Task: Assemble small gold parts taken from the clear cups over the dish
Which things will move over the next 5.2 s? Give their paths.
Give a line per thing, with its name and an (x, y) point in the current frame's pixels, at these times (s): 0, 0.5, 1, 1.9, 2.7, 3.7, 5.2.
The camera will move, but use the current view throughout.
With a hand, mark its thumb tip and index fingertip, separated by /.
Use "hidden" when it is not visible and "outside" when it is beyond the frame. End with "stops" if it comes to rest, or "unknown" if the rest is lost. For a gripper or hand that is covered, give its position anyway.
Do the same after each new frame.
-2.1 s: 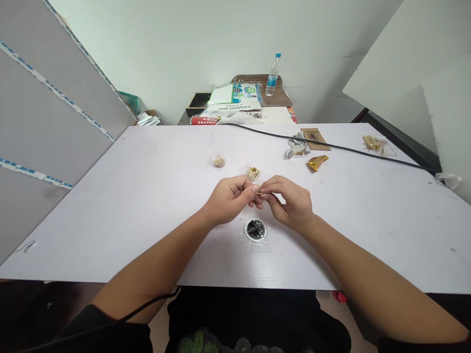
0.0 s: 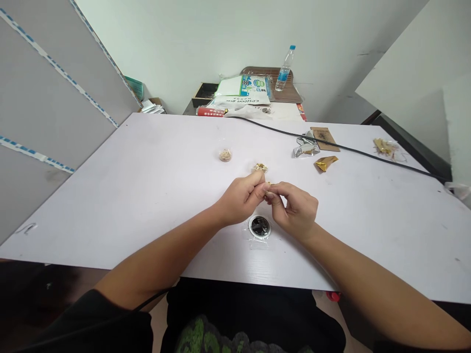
small thin gold pin: (267, 190) (267, 188) (273, 186) (277, 192) hidden hidden hidden
left hand: (271, 185)/(259, 195) (272, 181)/(261, 194) (272, 188)/(269, 194) (279, 190)/(268, 203) (279, 193)/(267, 207) (277, 184)/(262, 192) (277, 196)/(268, 206)
right hand: (269, 191)/(266, 196) (269, 190)/(266, 192) (275, 188)/(274, 189) (282, 194)/(276, 211) (279, 196)/(272, 215) (268, 289)/(262, 280) (307, 333)/(305, 342)

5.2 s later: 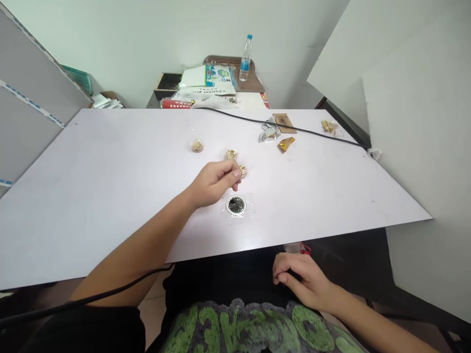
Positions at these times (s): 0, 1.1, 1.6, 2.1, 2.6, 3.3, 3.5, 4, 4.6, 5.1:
left hand: (242, 172)/(237, 183) (245, 167)/(236, 184) (244, 168)/(237, 184) (244, 170)/(232, 183) (242, 173)/(233, 184) (233, 177)/(233, 187) (231, 177)/(230, 189) (236, 173)/(234, 182) (231, 164)/(228, 171) (229, 164)/(228, 169)
right hand: (278, 275)/(277, 281) (247, 159)/(246, 181) (248, 160)/(248, 182) (246, 161)/(250, 183) (243, 162)/(248, 183) (233, 168)/(245, 182) (231, 174)/(244, 182) (231, 166)/(244, 181) (240, 159)/(241, 168) (239, 163)/(243, 166)

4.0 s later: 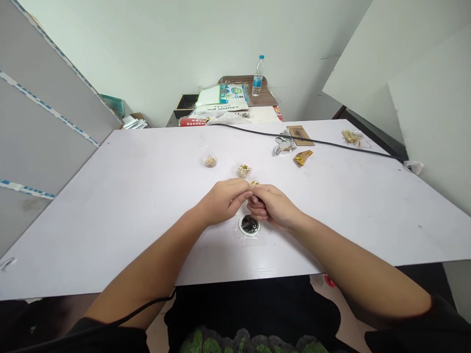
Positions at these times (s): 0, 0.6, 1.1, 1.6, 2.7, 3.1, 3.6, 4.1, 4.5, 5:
small thin gold pin: hidden (256, 194) (248, 189) (247, 183) (248, 183) (250, 188) (254, 191) stops
left hand: (250, 192)/(248, 201) (244, 184)/(242, 190) (243, 183)/(241, 188) (242, 181)/(242, 187) (243, 185)/(240, 191) (246, 184)/(244, 196) (256, 188)/(253, 202) (256, 186)/(251, 202) (255, 188)/(253, 202) (255, 188)/(254, 199)
right hand: (245, 185)/(258, 200) (254, 179)/(255, 187) (253, 183)/(257, 185) (250, 183)/(253, 183) (250, 186)/(246, 184) (251, 189)/(254, 190) (258, 182)/(259, 181) (259, 185)/(258, 186) stops

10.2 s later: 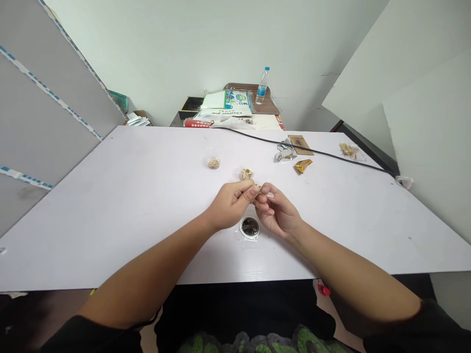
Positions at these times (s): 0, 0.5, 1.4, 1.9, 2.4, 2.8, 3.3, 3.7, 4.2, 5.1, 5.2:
small thin gold pin: (261, 193) (261, 194) (261, 194) (260, 194) (259, 194) (258, 194) (258, 194) (256, 190) (253, 189) (256, 187) (256, 186)
left hand: (263, 187)/(252, 204) (262, 187)/(254, 204) (262, 189)/(255, 206) (260, 187)/(250, 206) (251, 189)/(246, 204) (245, 194)/(248, 204) (243, 197)/(249, 206) (249, 188)/(248, 202) (251, 186)/(245, 200) stops
right hand: (266, 196)/(265, 192) (263, 196)/(265, 193) (263, 197)/(263, 193) (260, 196)/(262, 194) (258, 197)/(261, 193) (258, 195)/(261, 192) (256, 195)/(259, 194) (258, 193)/(256, 189) (254, 192)/(253, 189) (258, 188)/(258, 187) (258, 188)/(258, 184)

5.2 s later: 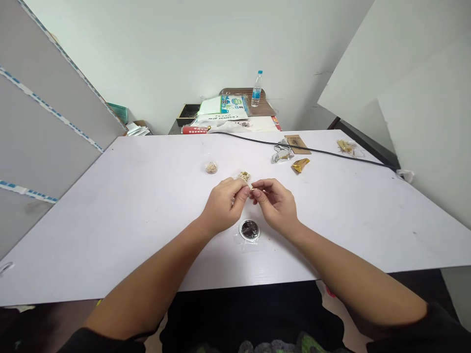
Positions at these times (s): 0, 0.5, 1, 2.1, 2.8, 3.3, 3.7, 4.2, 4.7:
small thin gold pin: (252, 189) (254, 193) (254, 194) (258, 200) (257, 203) stops
left hand: (247, 189)/(247, 198) (251, 192)/(250, 202) (251, 196)/(251, 209) (257, 197)/(253, 209) (256, 199)/(253, 215) (239, 201)/(242, 214) (241, 198)/(244, 212) stops
right hand: (253, 191)/(254, 187) (257, 194)/(256, 202) (255, 194)/(253, 206) (260, 200)/(256, 212) (258, 205)/(258, 218) (256, 207)/(257, 220) (256, 204)/(258, 217) stops

